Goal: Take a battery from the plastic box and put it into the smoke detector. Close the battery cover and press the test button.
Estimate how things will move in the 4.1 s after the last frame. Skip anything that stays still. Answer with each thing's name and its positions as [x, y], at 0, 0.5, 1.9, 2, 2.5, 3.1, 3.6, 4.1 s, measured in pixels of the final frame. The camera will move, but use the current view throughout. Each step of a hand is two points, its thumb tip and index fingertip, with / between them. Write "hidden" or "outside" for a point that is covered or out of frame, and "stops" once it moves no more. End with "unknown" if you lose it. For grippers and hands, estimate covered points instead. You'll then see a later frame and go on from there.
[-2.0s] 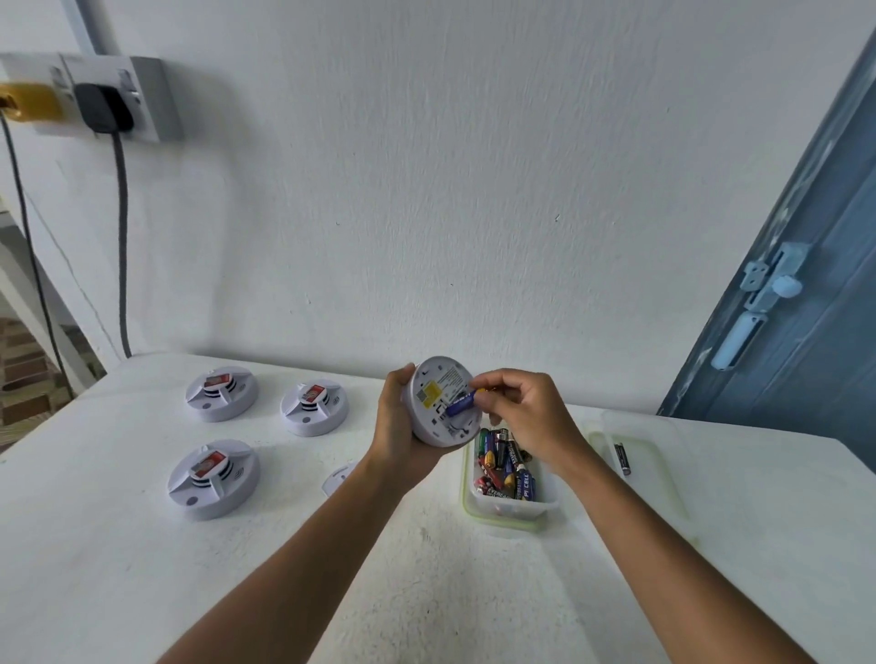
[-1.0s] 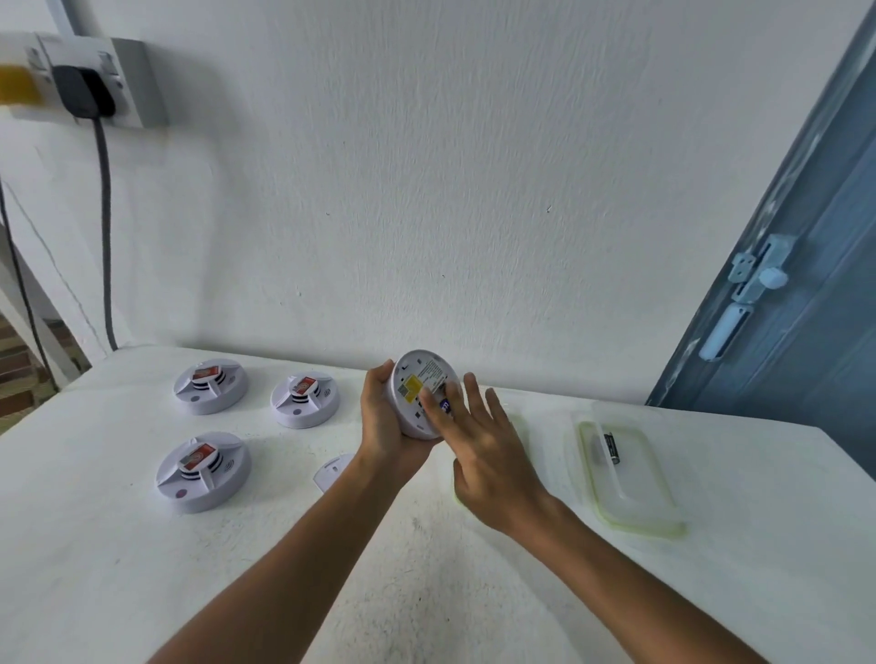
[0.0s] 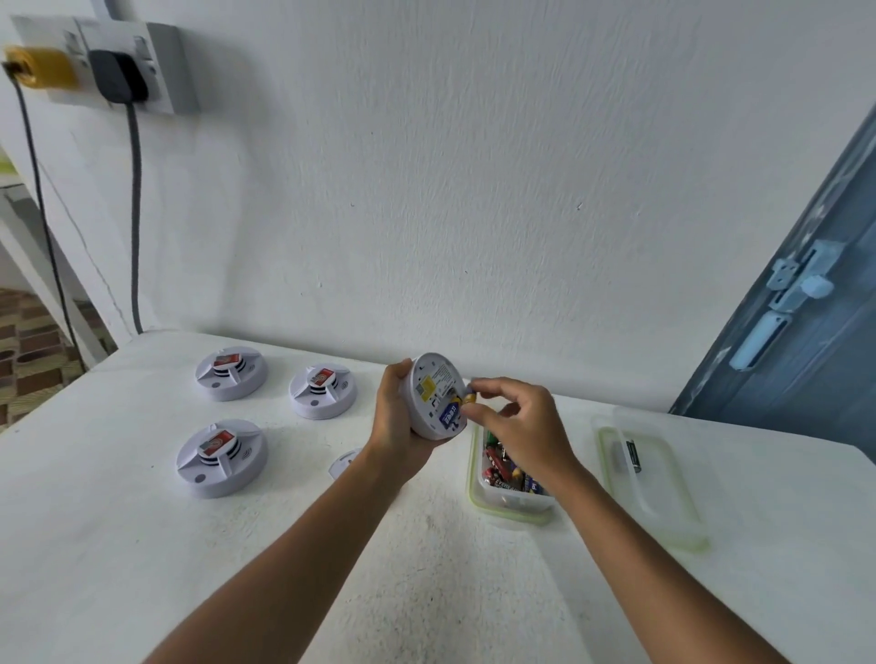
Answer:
white round smoke detector: [435, 396] [443, 385] [275, 499] [274, 502] [270, 509] stops
white battery cover plate: [344, 465] [344, 465] [344, 480] [344, 473] [272, 507] [268, 507] [275, 503] [278, 501]
blue and gold battery: [450, 416] [463, 398] [298, 511] [298, 512] hidden hidden hidden hidden
blue and gold battery: [464, 401] [457, 387] [287, 502] [288, 503] hidden hidden hidden hidden
left hand: [411, 367]/[448, 370] [415, 358]/[456, 361] [231, 486]/[281, 478] [232, 489]/[281, 481] [236, 487]/[289, 479] [239, 484]/[292, 478] [248, 486]/[298, 475] [248, 491]/[300, 473]
right hand: [462, 405]/[465, 386] [440, 406]/[470, 386] [357, 491]/[357, 456] [347, 493]/[360, 433] [272, 528]/[267, 467] [269, 524]/[267, 478] [270, 517]/[271, 471] [268, 513]/[278, 479]

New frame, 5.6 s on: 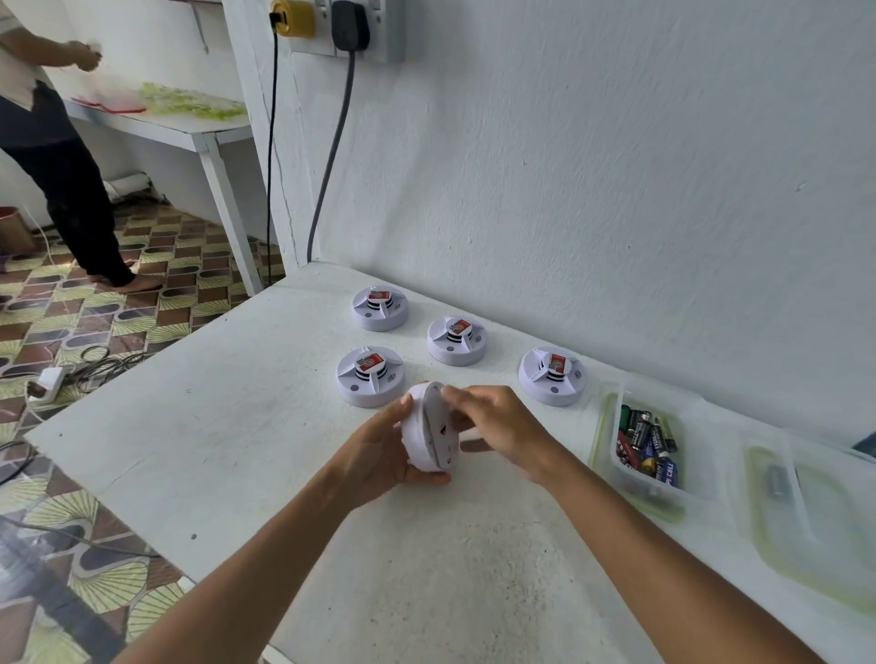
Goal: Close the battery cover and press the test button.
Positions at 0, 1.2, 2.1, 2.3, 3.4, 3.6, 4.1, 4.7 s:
white round smoke detector: [428, 427] [479, 438] stops
left hand: [429, 397]/[457, 397] [445, 451]/[442, 420] stops
right hand: [439, 388]/[441, 414] [473, 477]/[486, 402] [468, 473]/[494, 406] [468, 474]/[497, 405] [482, 449]/[492, 403] [496, 454]/[494, 405] [501, 466]/[493, 409] [504, 465]/[498, 407]

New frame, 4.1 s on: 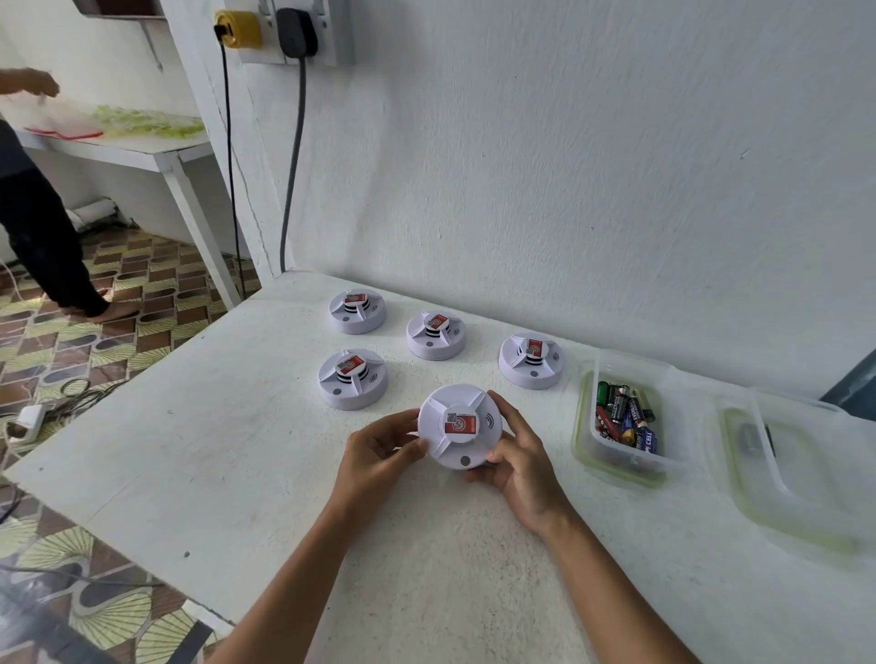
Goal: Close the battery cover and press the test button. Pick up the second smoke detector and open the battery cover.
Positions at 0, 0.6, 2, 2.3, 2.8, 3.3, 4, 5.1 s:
white round smoke detector: [460, 426] [459, 426] [453, 427] [452, 426] [451, 425] [457, 424] [447, 411] [451, 405]
left hand: [425, 441]/[426, 412] [425, 443]/[426, 414] [441, 441]/[427, 406] [440, 441]/[429, 405] [438, 440]/[427, 404] [438, 438]/[426, 403] [426, 419]/[433, 390] [381, 397]/[378, 354]
right hand: [485, 451]/[473, 397] [488, 450]/[479, 395] [485, 440]/[477, 397] [479, 435]/[475, 395] [478, 435]/[474, 396] [485, 438]/[478, 399] [418, 437]/[463, 377] [415, 420]/[466, 364]

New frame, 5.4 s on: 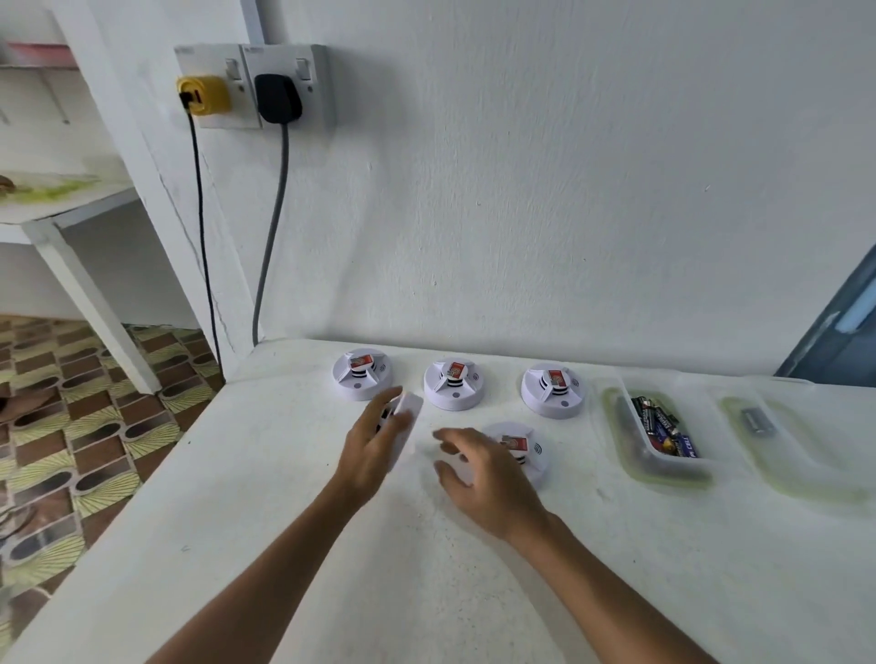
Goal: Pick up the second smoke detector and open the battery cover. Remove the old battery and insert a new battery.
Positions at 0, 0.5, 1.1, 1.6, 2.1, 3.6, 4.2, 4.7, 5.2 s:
white round smoke detector: [397, 427] [379, 441] [316, 413] [454, 370] [803, 361] [760, 375] [788, 371] [757, 375] [738, 383]
white battery cover plate: hidden [392, 437] [381, 432] [406, 460] stops
blue and gold battery: hidden hidden [336, 426] [459, 388] [763, 381] [797, 419] stops
blue and gold battery: hidden hidden [328, 417] [468, 376] [823, 369] [771, 383] [822, 382] [820, 381] [779, 422]
left hand: [411, 411]/[405, 391] [365, 408]/[403, 413] [293, 390]/[321, 385] [434, 348]/[460, 341] [781, 340]/[815, 342] [753, 342]/[747, 348] [770, 339]/[801, 355] [734, 344]/[763, 349] [720, 349]/[737, 353]
right hand: [433, 457]/[434, 425] [385, 471]/[402, 420] [374, 459]/[395, 432] [497, 413]/[493, 385] [823, 397]/[816, 380] [781, 381]/[773, 375] [826, 388]/[804, 355] [805, 356]/[802, 358] [789, 398]/[772, 392]

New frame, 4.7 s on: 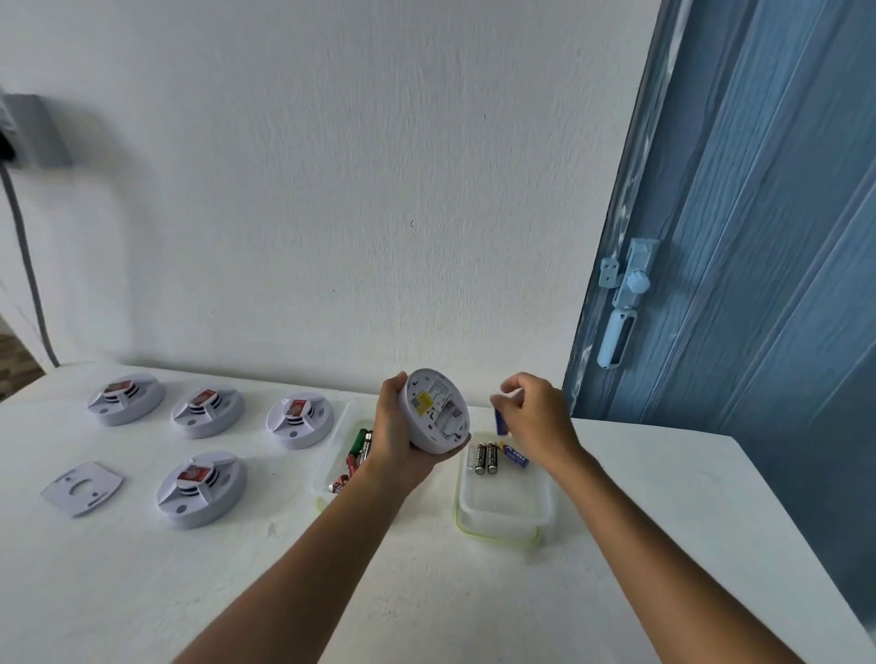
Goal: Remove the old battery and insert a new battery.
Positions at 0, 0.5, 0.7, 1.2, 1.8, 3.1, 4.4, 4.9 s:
white round smoke detector: [434, 411] [420, 418] [409, 416] [321, 390] [303, 398] [303, 400] [288, 403] [290, 400]
blue and gold battery: [501, 419] [499, 459] stops
black battery: hidden hidden hidden hidden [347, 436] [314, 414] [302, 421] [308, 408]
left hand: [409, 379]/[445, 384] [397, 384]/[429, 388] [385, 383]/[418, 388] [294, 359]/[330, 364] [281, 369]/[314, 372] [275, 372]/[319, 373] [262, 371]/[307, 379] [264, 369]/[306, 375]
right hand: [493, 392]/[497, 394] [514, 434]/[505, 428] [509, 428]/[501, 430] [365, 467]/[367, 464] [347, 442]/[336, 438] [323, 415]/[327, 387] [289, 410]/[289, 398] [273, 415]/[316, 368]

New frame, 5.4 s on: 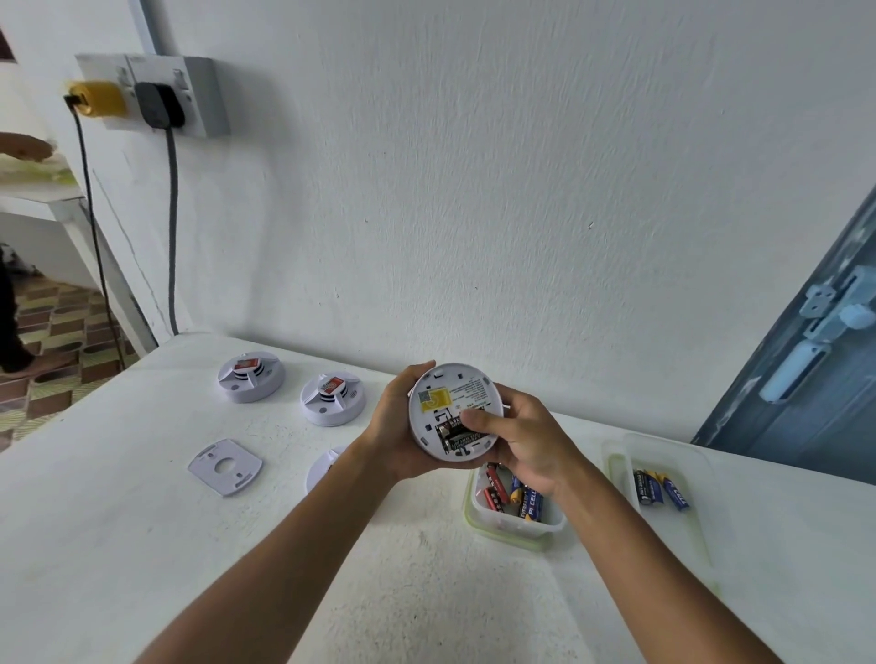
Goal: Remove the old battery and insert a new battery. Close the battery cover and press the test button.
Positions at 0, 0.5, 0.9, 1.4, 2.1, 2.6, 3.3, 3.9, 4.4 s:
white round smoke detector: [454, 412] [452, 413] [448, 414] [463, 431] [269, 416] [82, 467] [88, 473] [87, 475] [152, 473]
white battery cover plate: [226, 467] [226, 467] [226, 467] [226, 467] [197, 465] [179, 463] [85, 467] [85, 471] hidden
black battery: [464, 440] [461, 438] [457, 438] [473, 456] [287, 435] [100, 480] hidden hidden hidden
black battery: [456, 427] [458, 424] [454, 425] [466, 444] [282, 423] [95, 471] hidden hidden hidden
left hand: [433, 368]/[482, 389] [431, 368]/[480, 391] [427, 371]/[473, 391] [439, 387]/[489, 407] [245, 378]/[290, 385] [51, 444]/[136, 446] [62, 445]/[137, 439] [66, 447]/[143, 441] [117, 459]/[126, 423]
right hand: [460, 420]/[452, 397] [457, 436]/[449, 402] [459, 432]/[450, 406] [471, 433]/[463, 420] [317, 402]/[332, 391] [193, 490]/[220, 466] [101, 486]/[120, 456] [99, 473]/[136, 453] [148, 460]/[187, 433]

